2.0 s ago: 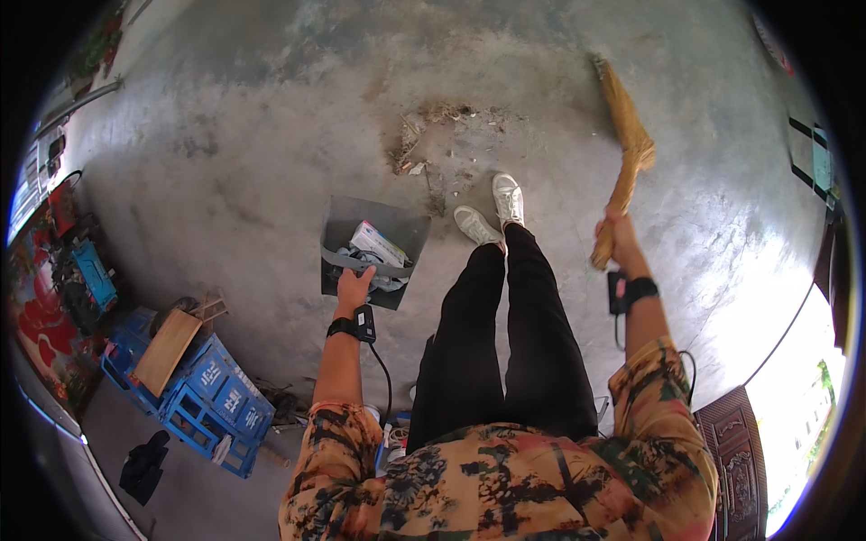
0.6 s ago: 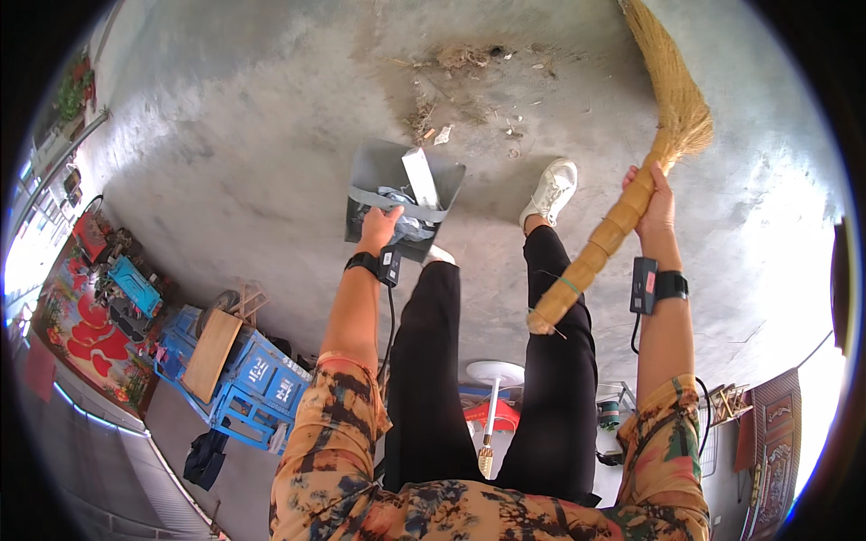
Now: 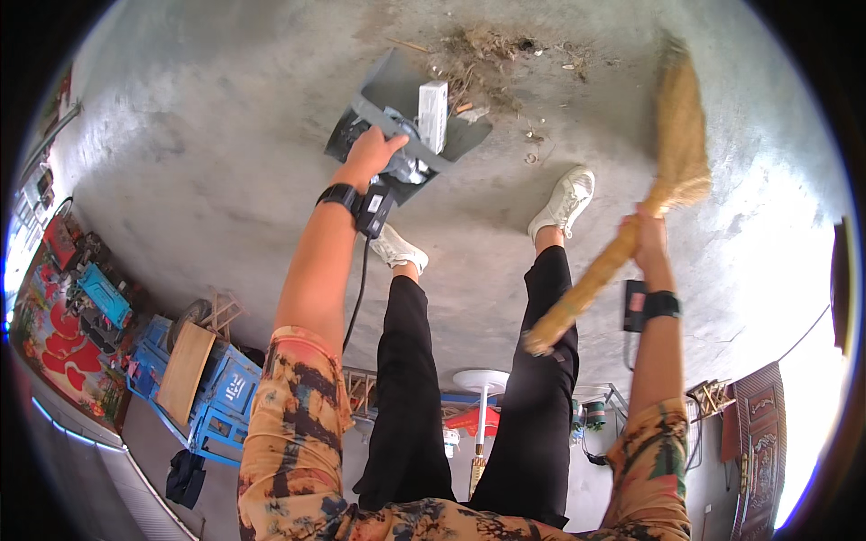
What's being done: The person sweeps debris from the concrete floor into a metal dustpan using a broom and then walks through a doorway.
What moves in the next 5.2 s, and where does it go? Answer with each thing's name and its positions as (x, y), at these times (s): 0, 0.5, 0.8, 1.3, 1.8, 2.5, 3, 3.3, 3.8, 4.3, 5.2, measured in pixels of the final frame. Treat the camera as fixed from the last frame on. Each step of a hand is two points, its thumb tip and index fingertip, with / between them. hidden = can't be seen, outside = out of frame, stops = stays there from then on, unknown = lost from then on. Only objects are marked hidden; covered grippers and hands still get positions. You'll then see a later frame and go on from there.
straw broom: (659, 200) (524, 229) (555, 243) (645, 196) outside (711, 180) (525, 235) (595, 227) (646, 252) (652, 257) (645, 265)
gray metal dustpan: (405, 126) (411, 89) (412, 93) (425, 94) (428, 120) (428, 109) (416, 104) (424, 99) (429, 91) (415, 111) (410, 104)
small white carton: (432, 115) (432, 131) (432, 141) (446, 137) (451, 159) (449, 148) (451, 144) (451, 142) (452, 137) (444, 151) (441, 145)
left hand: (405, 139)/(388, 136) (440, 112)/(416, 111) (438, 112)/(413, 106) (447, 119)/(424, 114) (436, 128)/(415, 142) (453, 128)/(427, 133) (446, 130)/(425, 129) (453, 122)/(428, 123) (447, 113)/(426, 116) (419, 115)/(405, 131) (484, 89)/(474, 75)
right hand: (635, 206)/(638, 208) (502, 281)/(538, 249) (515, 302)/(563, 267) (619, 269)/(646, 229) outside (703, 229)/(721, 208) (509, 282)/(549, 245) (574, 294)/(618, 251) (645, 311)/(662, 274) (668, 323)/(666, 293) (666, 326)/(657, 296)

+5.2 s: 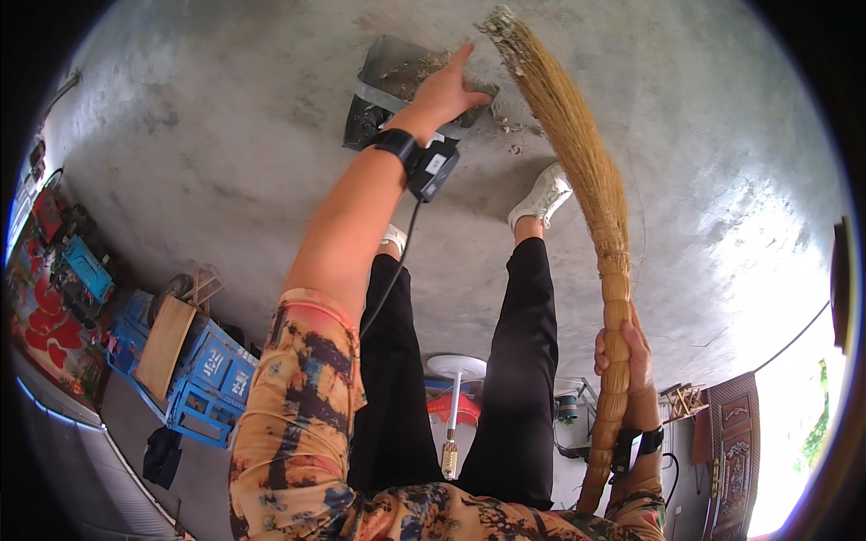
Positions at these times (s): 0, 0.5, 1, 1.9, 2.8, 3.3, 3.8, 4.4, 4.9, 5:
straw broom: (614, 264) (672, 259) (744, 70) (645, 3) (718, 215) (598, 112) (693, 3) hidden outside outside
gray metal dustpan: (406, 97) (414, 95) (420, 94) (392, 118) (339, 147) (344, 139) (321, 139) (342, 137) (335, 151) (346, 156)
small white carton: (431, 138) (429, 135) (434, 134) (423, 140) (381, 177) (391, 167) (376, 154) (397, 148) (389, 144) (397, 147)
left hand: (478, 90)/(470, 75) (410, 103)/(417, 73) (420, 93)/(398, 108) (377, 165)/(376, 164) (311, 189)/(320, 197) (325, 183)/(332, 189) (315, 183)/(326, 190) (328, 198)/(339, 200) (342, 206)/(352, 206) (357, 212)/(367, 212)
right hand: (630, 320)/(624, 293) (674, 312)/(665, 293) (715, 81)/(721, 85) (623, 24)/(634, 22) (703, 236)/(697, 245) (559, 161)/(560, 172) (709, 76)/(704, 86) outside (566, 33)/(577, 31) outside

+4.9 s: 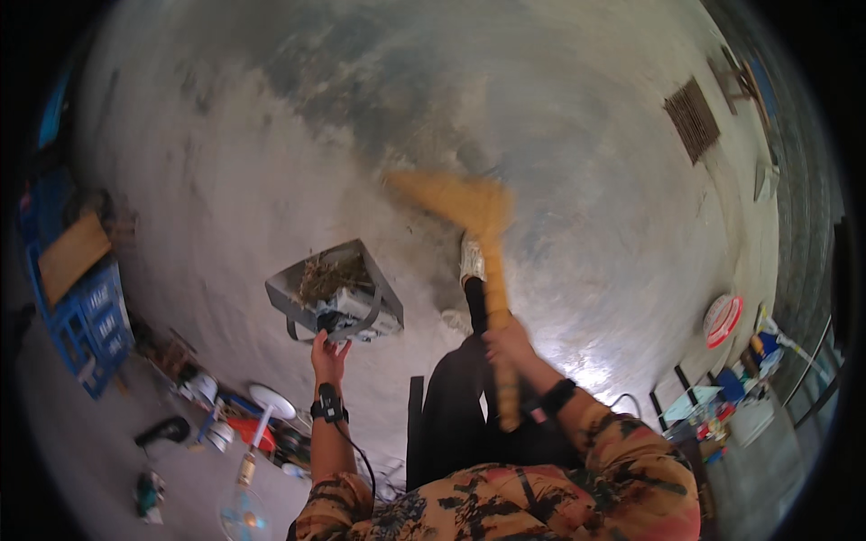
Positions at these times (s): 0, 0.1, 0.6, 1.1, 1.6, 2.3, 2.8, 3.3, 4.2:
straw broom: (490, 238) (525, 196) (455, 200) (517, 201) (414, 244) outside (370, 81) (282, 54) (288, 256)
gray metal dustpan: (334, 292) (335, 292) (364, 312) (371, 332) (366, 330) (336, 302) (326, 301) (411, 341) (492, 335)
small white carton: (367, 311) (367, 308) (390, 320) (394, 336) (389, 335) (372, 306) (369, 293) (441, 326) (501, 319)
left hand: (323, 332)/(327, 332) (326, 334)/(330, 335) (359, 340)/(365, 342) (368, 356)/(374, 358) (361, 356)/(368, 357) (340, 345)/(343, 344) (344, 352)/(349, 348) (434, 371)/(440, 362) (511, 351)/(514, 343)
right hand: (488, 335)/(495, 333) (523, 287)/(527, 288) (455, 256)/(461, 259) (513, 222)/(516, 230) (407, 273)/(411, 280) (567, 7)/(564, 18) (412, 165)/(426, 143) (373, 89)/(379, 82) (326, 246)/(327, 238)

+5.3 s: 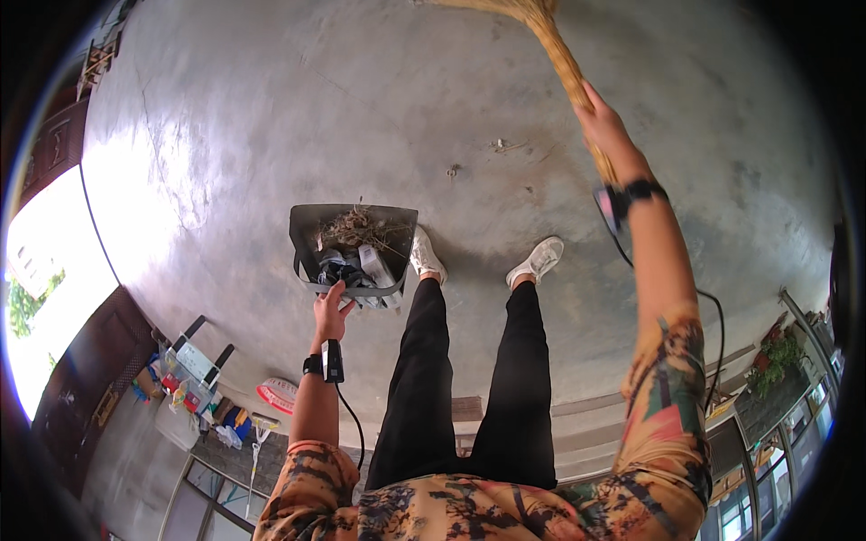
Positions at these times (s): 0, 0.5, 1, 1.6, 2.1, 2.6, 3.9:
straw broom: (545, 30) (544, 150) (343, 169) (512, 180) (379, 153) (526, 186) (440, 260)
gray metal dustpan: (353, 252) (348, 260) (337, 283) (332, 282) (330, 284) (332, 280) (397, 336)
small white carton: (376, 269) (373, 274) (366, 296) (360, 296) (356, 301) (359, 296) (422, 338)
left hand: (337, 286)/(341, 286) (339, 287)/(340, 293) (332, 315)/(334, 316) (326, 313)/(328, 314) (321, 315)/(322, 317) (321, 311)/(322, 312) (398, 359)/(400, 359)
right hand: (574, 114)/(582, 91) (587, 263)/(600, 227) (372, 211)/(369, 221) (556, 221)/(542, 230) (414, 173)/(409, 184) (557, 242)/(544, 253) (460, 259)/(464, 265)

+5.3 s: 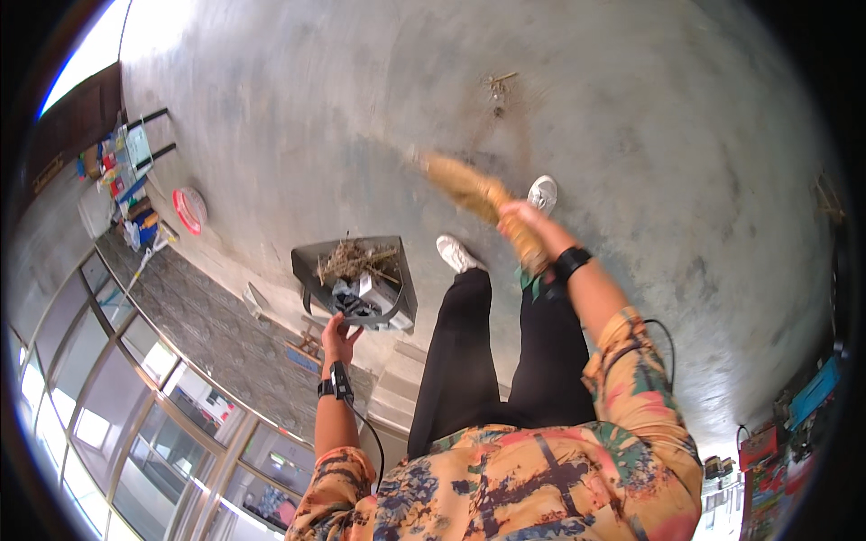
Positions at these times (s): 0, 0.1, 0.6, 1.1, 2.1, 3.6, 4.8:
straw broom: (495, 204) (522, 165) (506, 216) (537, 184) (453, 171) (504, 255) (506, 320)
gray metal dustpan: (353, 281) (362, 273) (370, 268) (379, 259) (387, 253) (412, 232) (411, 231)
small white carton: (386, 299) (392, 292) (396, 285) (393, 277) (398, 270) (431, 260) (430, 247)
left hand: (344, 311)/(346, 311) (350, 309)/(351, 309) (359, 297)/(362, 297) (362, 283)/(366, 283) (386, 276)/(379, 277) (418, 234)/(412, 240) (418, 237)/(416, 243)
right hand: (514, 207)/(512, 218) (539, 171)/(536, 183) (529, 255)/(529, 241) (569, 245)/(573, 225) (449, 177)/(440, 182) (515, 340)/(528, 310) (482, 423)/(502, 403)

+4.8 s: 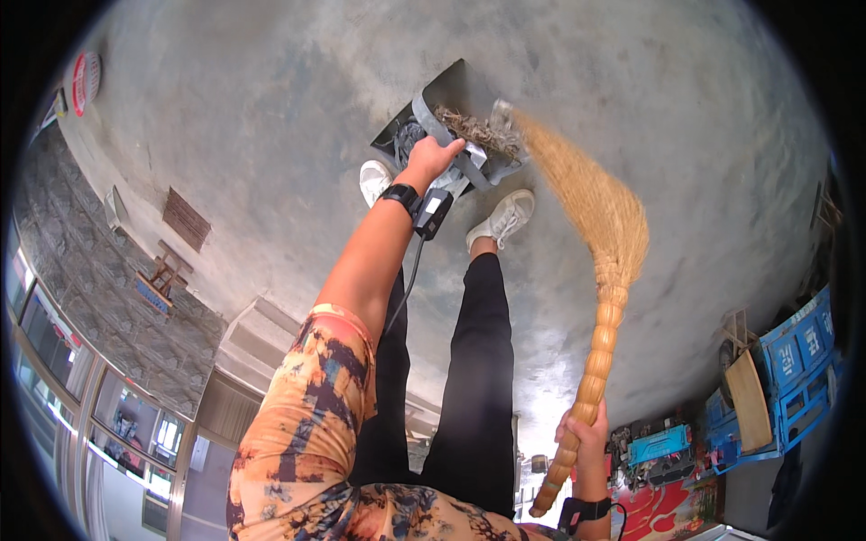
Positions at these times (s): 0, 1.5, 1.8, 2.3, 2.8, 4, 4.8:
straw broom: (614, 284) (623, 217) (608, 245) (653, 294) (665, 255) (660, 255) (445, 193)
gray metal dustpan: (448, 131) (452, 129) (438, 134) (452, 131) (427, 145) (429, 155) (321, 318)
small white carton: (468, 162) (469, 160) (467, 163) (475, 166) (458, 185) (458, 184) (355, 322)
left hand: (466, 142)/(438, 151) (464, 140)/(435, 149) (463, 141)/(434, 151) (447, 154)/(431, 163) (415, 184)/(418, 193) (426, 179)/(418, 192) (328, 338)/(333, 334)
right hand: (571, 417)/(586, 388) (600, 307)/(625, 280) (587, 373)/(617, 334) (628, 431)/(651, 389) (664, 374)/(668, 338) (658, 366)/(662, 340) (471, 245)/(473, 259)

